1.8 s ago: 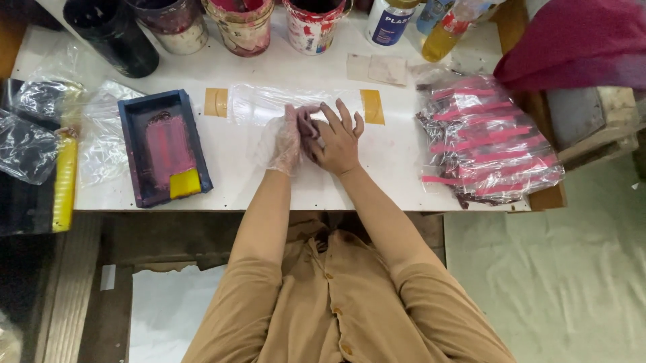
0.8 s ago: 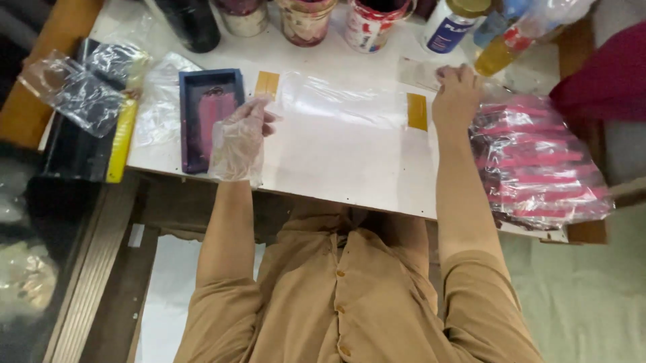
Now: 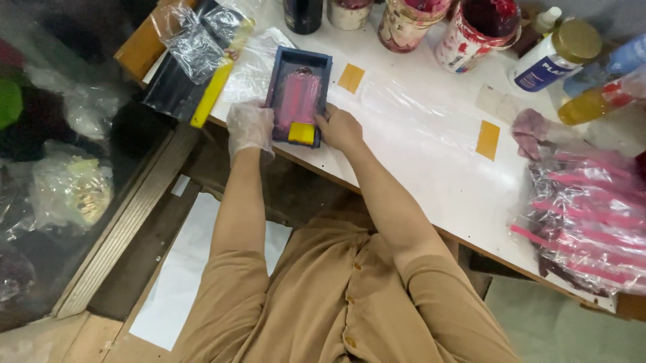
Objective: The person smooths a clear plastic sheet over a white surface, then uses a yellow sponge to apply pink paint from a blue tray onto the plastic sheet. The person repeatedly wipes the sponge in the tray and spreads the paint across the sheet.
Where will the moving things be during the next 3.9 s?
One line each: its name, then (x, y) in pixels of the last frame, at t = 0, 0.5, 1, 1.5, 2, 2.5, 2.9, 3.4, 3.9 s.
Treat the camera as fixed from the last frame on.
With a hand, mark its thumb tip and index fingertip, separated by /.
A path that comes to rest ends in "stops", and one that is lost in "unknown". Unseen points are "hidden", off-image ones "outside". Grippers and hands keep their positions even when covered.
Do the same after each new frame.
blue screen-printing frame: (299, 97) (404, 106) (469, 125) (464, 117) (481, 126) (481, 126) (480, 124) (472, 115) (478, 123)
left hand: (266, 114)/(270, 112) (366, 118)/(364, 117) (429, 137)/(423, 127) (426, 130)/(422, 118) (442, 149)/(438, 129) (440, 148)/(440, 129) (441, 144)/(437, 122) (432, 136)/(431, 112) (437, 148)/(438, 112)
right hand: (309, 117)/(322, 108) (409, 135)/(419, 124) (476, 153)/(485, 144) (457, 158)/(475, 140) (482, 166)/(495, 147) (482, 168)/(495, 149) (478, 165)/(492, 147) (469, 157)/(484, 138) (476, 159)/(489, 144)

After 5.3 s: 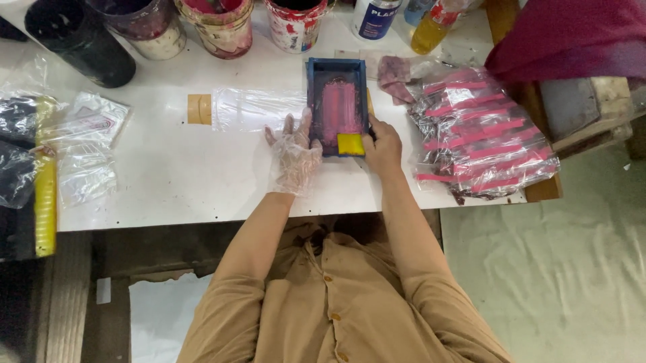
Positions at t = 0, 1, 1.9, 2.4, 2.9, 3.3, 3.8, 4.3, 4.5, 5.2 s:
yellow sponge squeegee: (350, 144) (350, 144) (350, 144) (350, 144) (345, 146) (340, 128) (341, 123) (337, 140) (338, 127) (328, 81)
left hand: (317, 146)/(309, 112) (313, 145)/(311, 115) (318, 141)/(317, 75) (318, 143)/(316, 78) stops
right hand: (366, 135)/(368, 116) (366, 138)/(367, 119) (367, 135)/(367, 118) (364, 137)/(367, 119) (345, 160)/(345, 138) (349, 127)/(347, 124) (353, 125)/(353, 123) (352, 141)/(354, 147) (355, 125)/(351, 125) (344, 81)/(340, 81)

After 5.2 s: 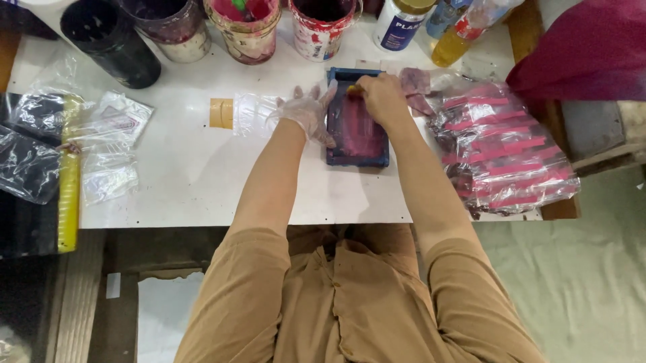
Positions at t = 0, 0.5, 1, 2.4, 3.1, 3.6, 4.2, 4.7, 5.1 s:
yellow sponge squeegee: (354, 91) (351, 102) (351, 130) (350, 127) (358, 94) (350, 107) (351, 143) (358, 94) (354, 97)
right hand: (364, 89)/(360, 88) (360, 102)/(359, 108) (361, 133)/(358, 138) (365, 129)/(360, 137) (369, 99)/(362, 95) (359, 107)/(356, 112) (364, 147)/(361, 154) (372, 95)/(370, 103) (366, 91)/(365, 101)

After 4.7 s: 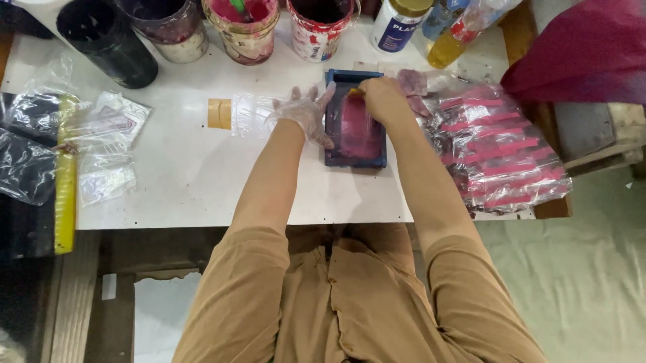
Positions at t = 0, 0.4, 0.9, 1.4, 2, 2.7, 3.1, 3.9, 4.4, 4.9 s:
yellow sponge squeegee: (356, 93) (352, 96) (350, 106) (352, 139) (354, 96) (356, 142) (365, 160) stops
left hand: (334, 150)/(334, 87) (334, 149)/(334, 87) (335, 149)/(334, 88) (335, 151)/(335, 87) (336, 150)/(335, 88) (335, 151)/(335, 90) (327, 115)/(310, 76) (296, 121)/(289, 97) (299, 124)/(289, 100) (300, 125)/(289, 100)
right hand: (370, 95)/(368, 102) (364, 90)/(363, 100) (362, 105)/(357, 113) (365, 144)/(363, 151) (366, 94)/(362, 100) (371, 147)/(364, 151) (377, 170)/(369, 150) (376, 141)/(385, 136) stops

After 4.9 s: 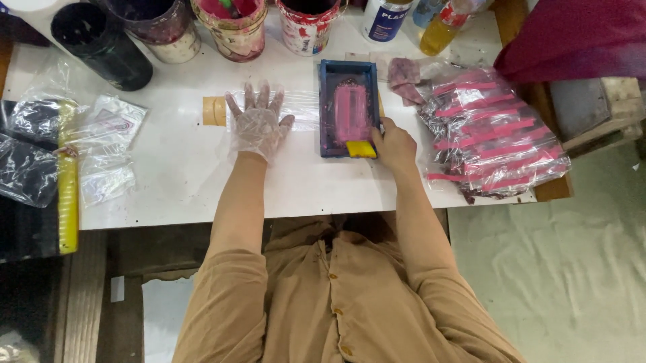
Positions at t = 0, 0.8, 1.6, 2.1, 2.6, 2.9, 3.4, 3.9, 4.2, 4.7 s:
blue screen-printing frame: (349, 108) (351, 105) (389, 88) (350, 89) (308, 103) stops
left hand: (292, 117)/(280, 92) (292, 116)/(281, 90) (291, 115)/(279, 91) (280, 107)/(275, 93) (285, 117)/(276, 115) (288, 118)/(277, 114) (287, 118)/(278, 112) (281, 117)/(275, 112) (283, 119)/(276, 115) (282, 124)/(274, 115)
right hand: (373, 130)/(379, 122) (377, 128)/(381, 121) (404, 119)/(404, 116) (376, 115)/(380, 110) (331, 127)/(339, 117) (328, 127)/(336, 118) (329, 127)/(336, 114) (323, 137)/(331, 112) stops

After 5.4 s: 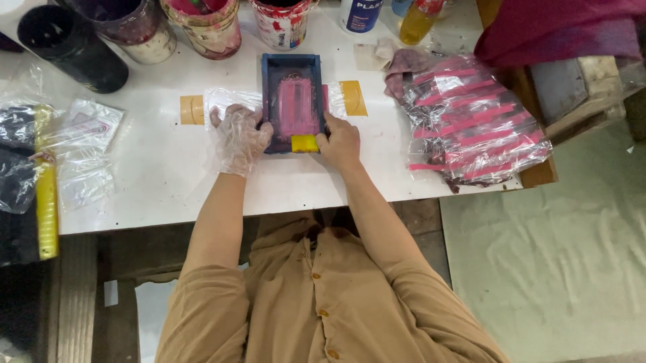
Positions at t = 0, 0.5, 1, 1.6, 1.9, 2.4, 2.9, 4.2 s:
yellow sponge squeegee: (305, 143) (305, 143) (305, 143) (311, 150) (311, 149) (306, 139) (310, 131) (310, 93)
left hand: (268, 126)/(261, 115) (268, 125)/(261, 115) (258, 117)/(252, 107) (276, 148)/(267, 87) (279, 153)/(278, 79) (265, 133)/(278, 76) (263, 133)/(276, 79) (271, 153)/(276, 102)
right hand: (316, 136)/(321, 112) (315, 135)/(320, 112) (341, 122)/(344, 103) (308, 161)/(305, 140) (310, 158)/(306, 144) (309, 139)/(306, 139) (314, 129)/(309, 125) (320, 91)/(310, 83)

